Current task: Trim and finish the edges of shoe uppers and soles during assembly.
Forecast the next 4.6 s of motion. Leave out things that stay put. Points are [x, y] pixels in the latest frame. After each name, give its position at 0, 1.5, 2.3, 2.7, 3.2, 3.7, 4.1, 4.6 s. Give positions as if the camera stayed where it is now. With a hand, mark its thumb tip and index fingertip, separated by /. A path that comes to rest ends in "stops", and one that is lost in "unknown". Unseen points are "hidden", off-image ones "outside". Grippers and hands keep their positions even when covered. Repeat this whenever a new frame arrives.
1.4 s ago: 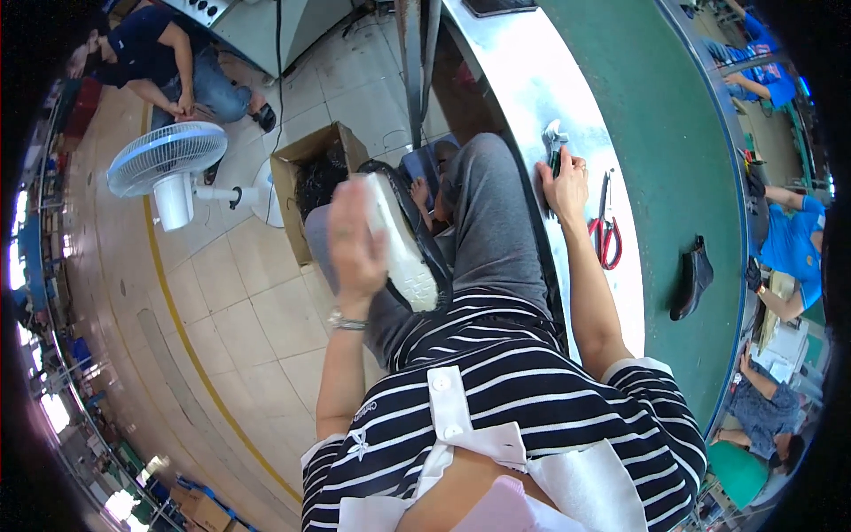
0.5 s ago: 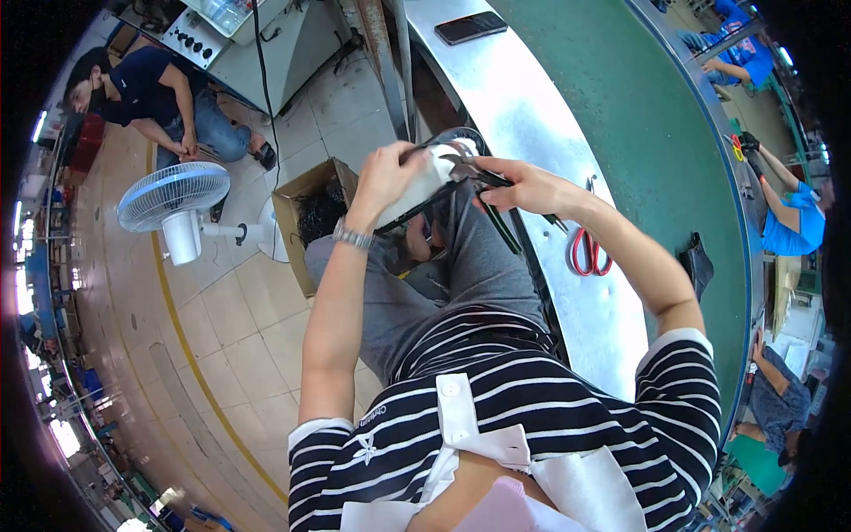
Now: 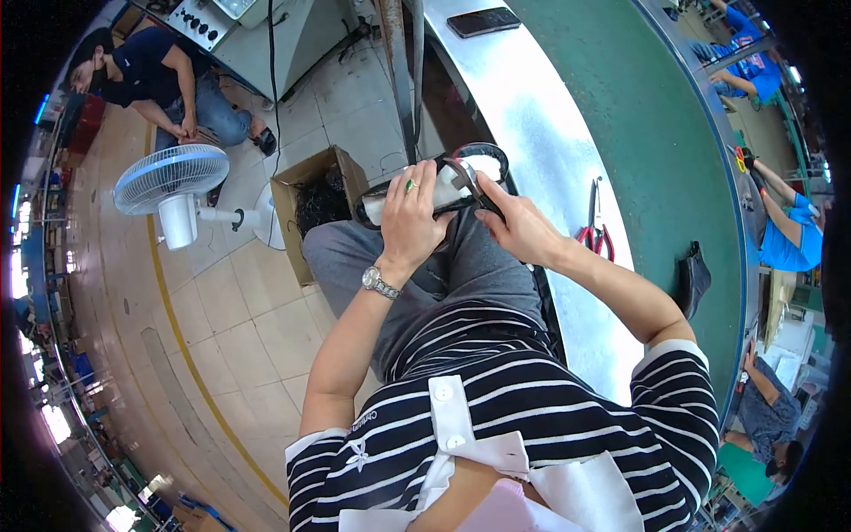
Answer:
black leather ankle boot: [445, 186] [436, 182] [424, 174] [428, 176] [425, 177] [409, 184] [410, 188] [380, 255]
green-handled lasting pliers: [480, 193] [466, 153] [450, 171] [444, 167] [425, 160] [412, 181] [417, 157] [440, 235]
left hand: [445, 213]/[431, 164] [445, 203]/[430, 166] [447, 197]/[434, 175] [428, 200]/[408, 164] [418, 205]/[408, 178] [400, 217]/[378, 180] [397, 219]/[370, 175] [382, 273]/[352, 252]
right hand: [482, 214]/[475, 170] [473, 177]/[458, 130] [471, 189]/[451, 141] [467, 186]/[446, 138] [442, 192]/[422, 138] [433, 201]/[409, 153] [435, 176]/[411, 137] [457, 257]/[432, 214]

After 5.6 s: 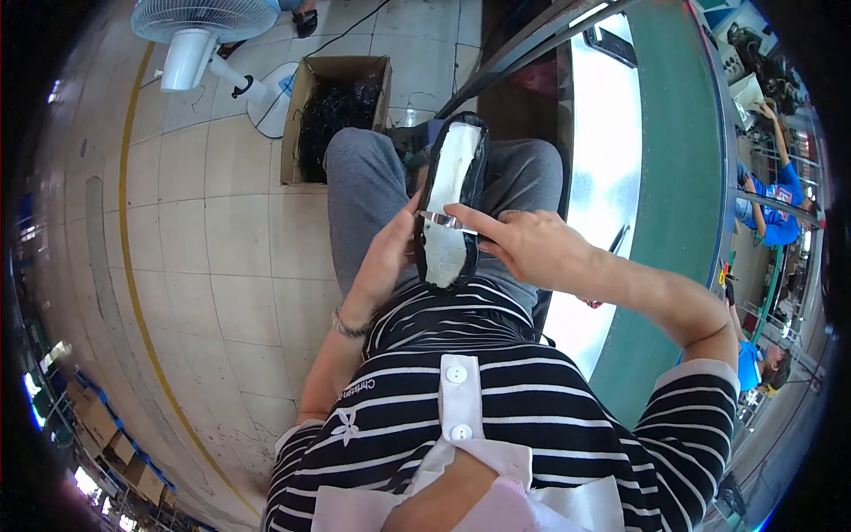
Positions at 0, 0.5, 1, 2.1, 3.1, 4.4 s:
green-handled lasting pliers: [465, 229] [474, 226] [469, 145] [453, 190] [468, 247] [452, 267]
left hand: [421, 226]/[418, 198] [444, 182]/[447, 155] [450, 186]/[445, 151] [453, 220]/[442, 166] [444, 221]/[434, 185] [460, 272]/[451, 208]
right hand: [488, 248]/[453, 206] [493, 247]/[466, 205] [500, 162]/[461, 119] [475, 220]/[447, 160] [500, 250]/[447, 226] [499, 277]/[433, 247]

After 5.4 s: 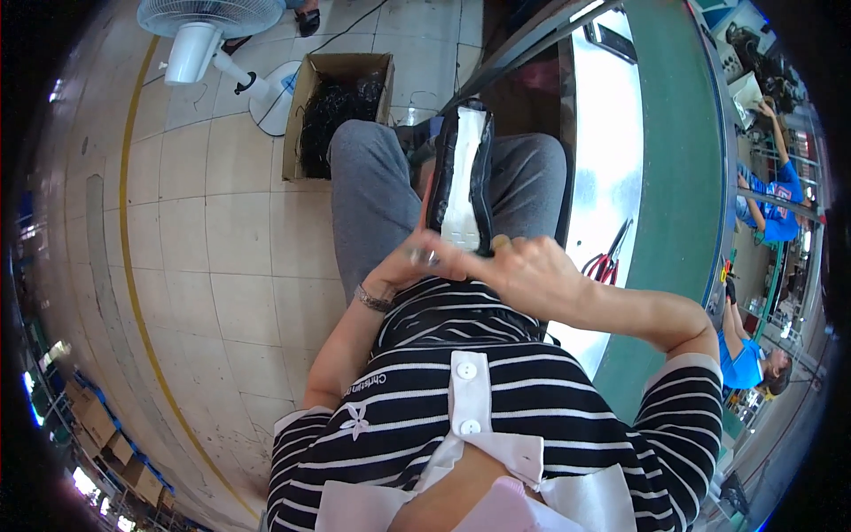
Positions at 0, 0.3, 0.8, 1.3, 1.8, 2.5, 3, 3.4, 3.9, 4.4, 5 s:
black leather ankle boot: [461, 184] [463, 186] [460, 186] [456, 193] [459, 191] [486, 187] [478, 172] [495, 178] [651, 224] [662, 283] [662, 283]
green-handled lasting pliers: [449, 261] [450, 271] [444, 252] [467, 149] [527, 164] [594, 220] stops
left hand: [455, 269]/[457, 207] [454, 288]/[446, 204] [447, 286]/[453, 231] [445, 203]/[436, 169] [461, 173]/[457, 153] [474, 261]/[458, 138] [471, 211]/[475, 178] [484, 164]/[484, 156] [576, 203]/[545, 118] unknown
right hand: [491, 267]/[430, 245] [486, 271]/[433, 251] [487, 256]/[433, 228] [492, 168]/[462, 116] [518, 194]/[525, 140] [588, 229]/[606, 214] [555, 242]/[540, 203] [547, 213]/[522, 191] [663, 264]/[656, 256] [622, 277]/[631, 274] [579, 248]/[592, 240]

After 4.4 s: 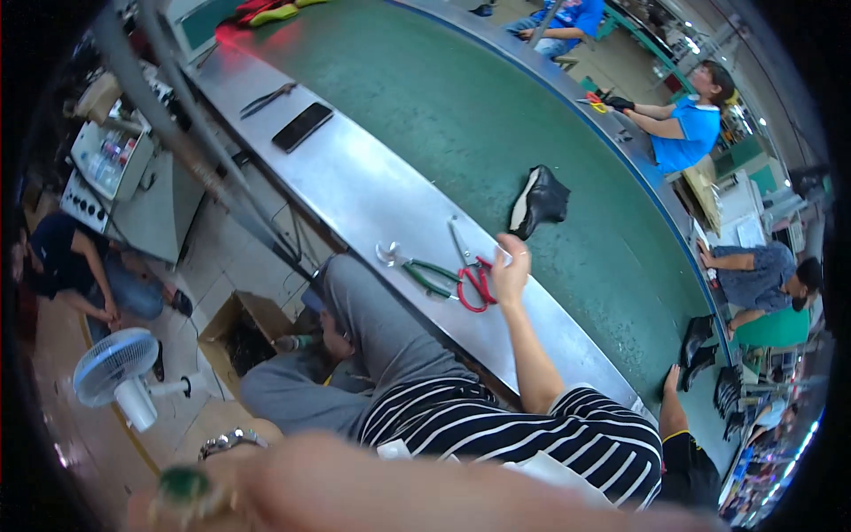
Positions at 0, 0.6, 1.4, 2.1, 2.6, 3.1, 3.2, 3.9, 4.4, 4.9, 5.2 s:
right hand: [500, 250]/[503, 239] [440, 284]/[440, 268] [454, 276]/[453, 260] [427, 271]/[424, 256] [417, 270]/[414, 257] [440, 265]/[440, 252] [449, 265]/[449, 251] [339, 363]/[336, 357] stops

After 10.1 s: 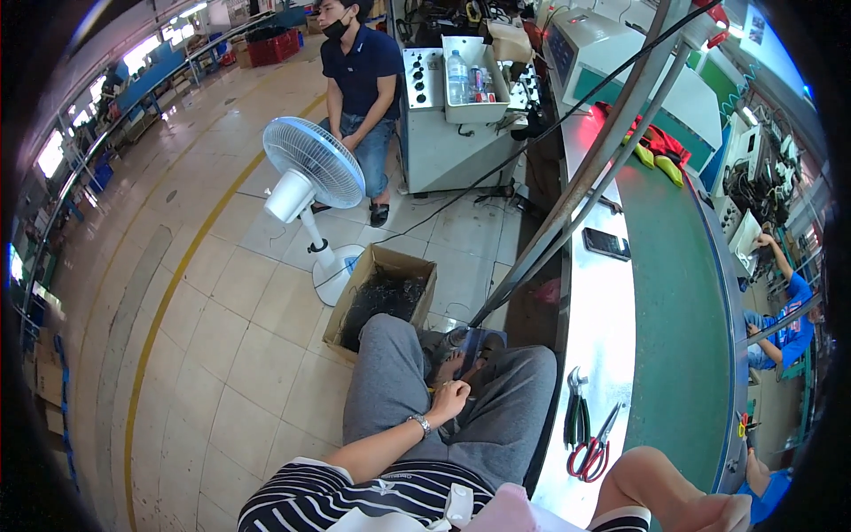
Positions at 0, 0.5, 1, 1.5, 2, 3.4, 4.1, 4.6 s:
left hand: [468, 387]/[466, 387] [468, 387]/[468, 388] [468, 388]/[467, 389] [471, 387]/[468, 388] [466, 389]/[465, 390] [538, 352]/[540, 341] [526, 353]/[530, 343] [524, 354]/[527, 346]

